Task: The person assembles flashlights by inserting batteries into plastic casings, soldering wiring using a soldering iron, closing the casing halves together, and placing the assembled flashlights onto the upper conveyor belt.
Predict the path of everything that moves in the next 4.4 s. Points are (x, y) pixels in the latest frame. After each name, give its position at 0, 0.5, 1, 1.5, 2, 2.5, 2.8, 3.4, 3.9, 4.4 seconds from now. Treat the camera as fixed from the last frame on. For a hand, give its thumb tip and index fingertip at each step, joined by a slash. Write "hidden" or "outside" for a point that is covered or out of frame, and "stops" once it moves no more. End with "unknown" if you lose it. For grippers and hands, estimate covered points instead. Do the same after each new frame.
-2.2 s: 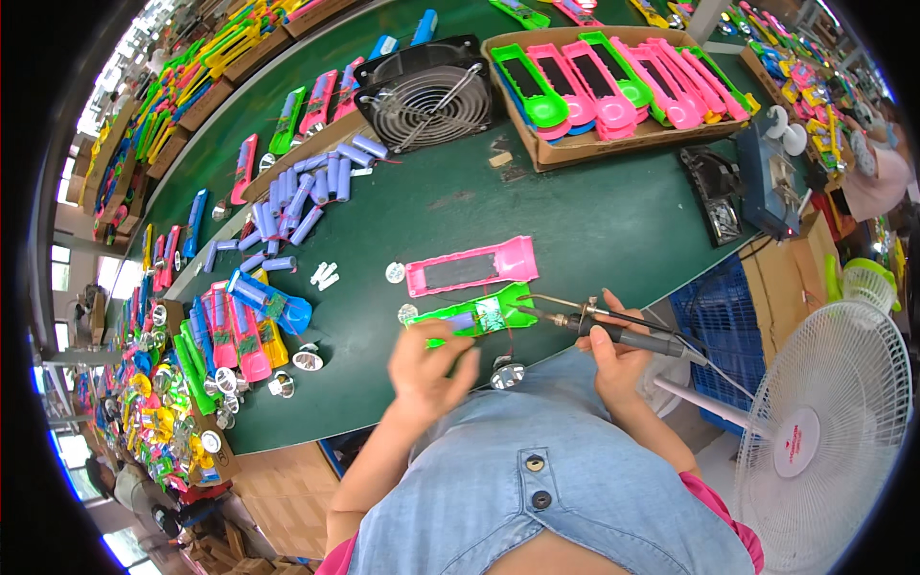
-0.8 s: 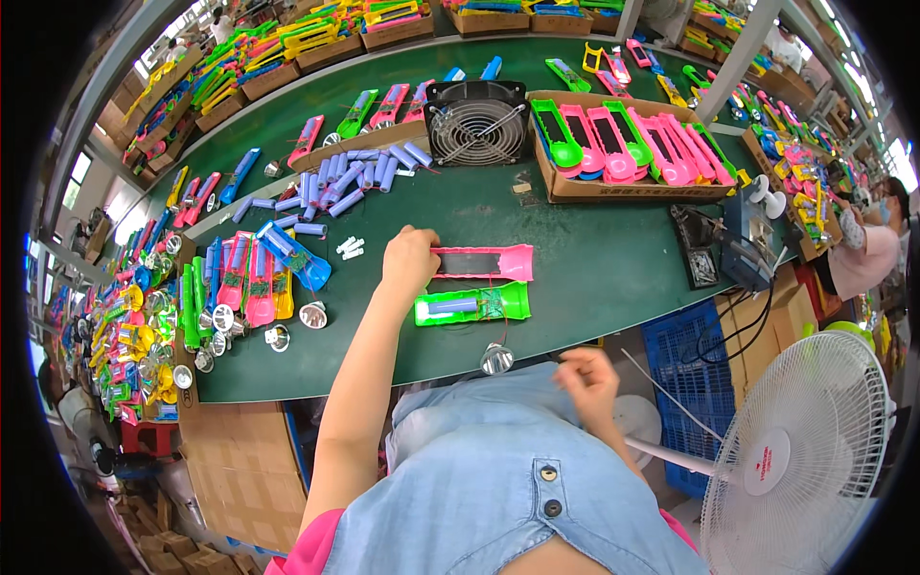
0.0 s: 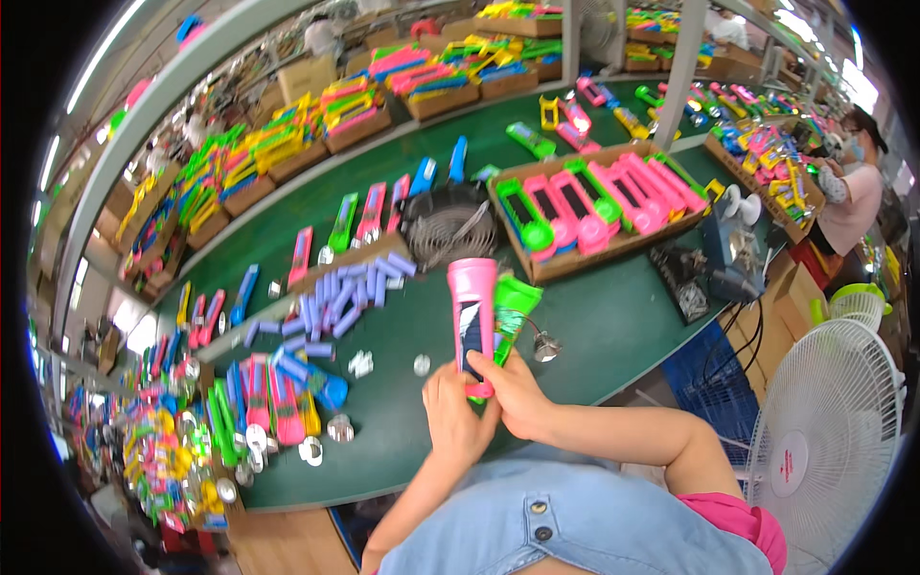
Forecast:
pink flashlight cover with solar panel: (473, 323) (477, 120) (518, 138) stops
green flashlight casing with battery: (505, 323) (495, 111) (557, 147) stops
bunch of green and blue flashlight casings: hidden (547, 159) (547, 159) (484, 166) (492, 138) (477, 110) (350, 155) (382, 211) (391, 187) (371, 190)
bunch of pink and blue flashlight casings: (371, 213) (371, 213) (371, 213) (371, 213) (383, 220) (390, 185) (264, 245) (264, 288) (195, 339) (225, 399)
left hand: (491, 392)/(469, 376) (469, 410)/(451, 385) (471, 418)/(456, 394) (472, 421)/(457, 398) (392, 189)/(388, 189) (388, 149)/(389, 158) (277, 237)/(265, 236) (278, 279)/(268, 262) (207, 321)/(196, 308) (234, 412)/(204, 382)
right hand: (472, 354)/(474, 343) (489, 127)/(507, 116) (549, 167)/(557, 149) (469, 172)/(490, 152) (478, 128)/(481, 129) (452, 99)/(450, 102) (328, 149)/(335, 144) (366, 209)/(380, 201) (368, 186)/(379, 180) (355, 195)/(364, 190)

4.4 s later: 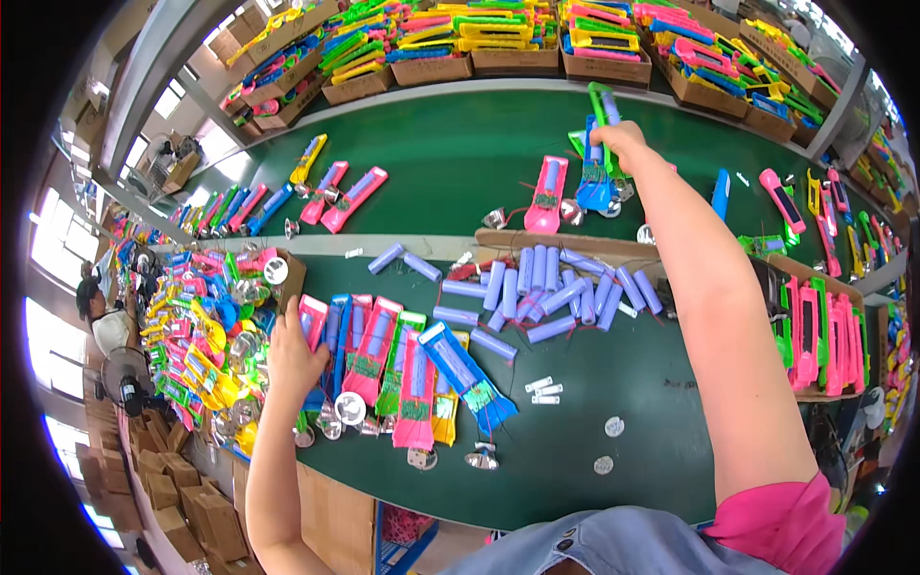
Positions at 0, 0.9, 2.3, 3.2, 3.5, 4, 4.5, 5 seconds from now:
soldering iron: hidden hidden (830, 447) (851, 421) (838, 367) (847, 394) (820, 376) (712, 481)
bunch of green and blue flashlight casings: (604, 144) (595, 141) (419, 325) (513, 416) stops
bunch of pink and blue flashlight casings: (313, 333) (322, 344) (325, 356) stops
green flashlight casing with battery: hidden hidden hidden (509, 349) (634, 491) (616, 489) (616, 498) (629, 509)
pink flashlight cover with solar panel: hidden hidden hidden (885, 409) (885, 409) (839, 419) (840, 422) (721, 494)
left hand: (317, 346)/(288, 297) (335, 320)/(315, 278) (406, 295)/(427, 277) (434, 343)/(471, 302) (586, 505)/(605, 472) (637, 494)/(644, 485) (623, 482)/(629, 476) (611, 471)/(618, 464)
right hand: (590, 143)/(599, 141) (578, 132)/(578, 125) (816, 462)/(822, 462) (846, 403)/(861, 394) (824, 369)/(845, 351) (826, 385)/(856, 372) (804, 372)/(830, 353) (692, 479)/(703, 464)

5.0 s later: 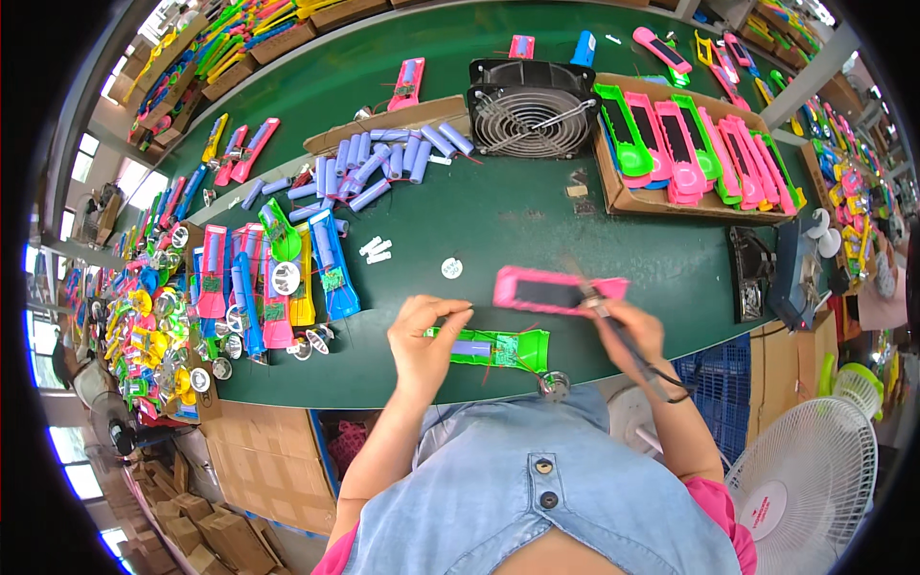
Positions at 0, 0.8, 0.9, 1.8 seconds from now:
soldering iron: (615, 325) (587, 311) (587, 311) (607, 331)
pink flashlight cover with solar panel: (558, 293) (518, 320) (518, 320) (525, 319)
left hand: (463, 316)/(464, 305) (478, 320)/(477, 321) (477, 319)/(477, 319) (470, 313)/(471, 311)
right hand: (594, 328)/(594, 305) (569, 312)/(567, 310) (567, 311)/(565, 309) (580, 325)/(582, 311)

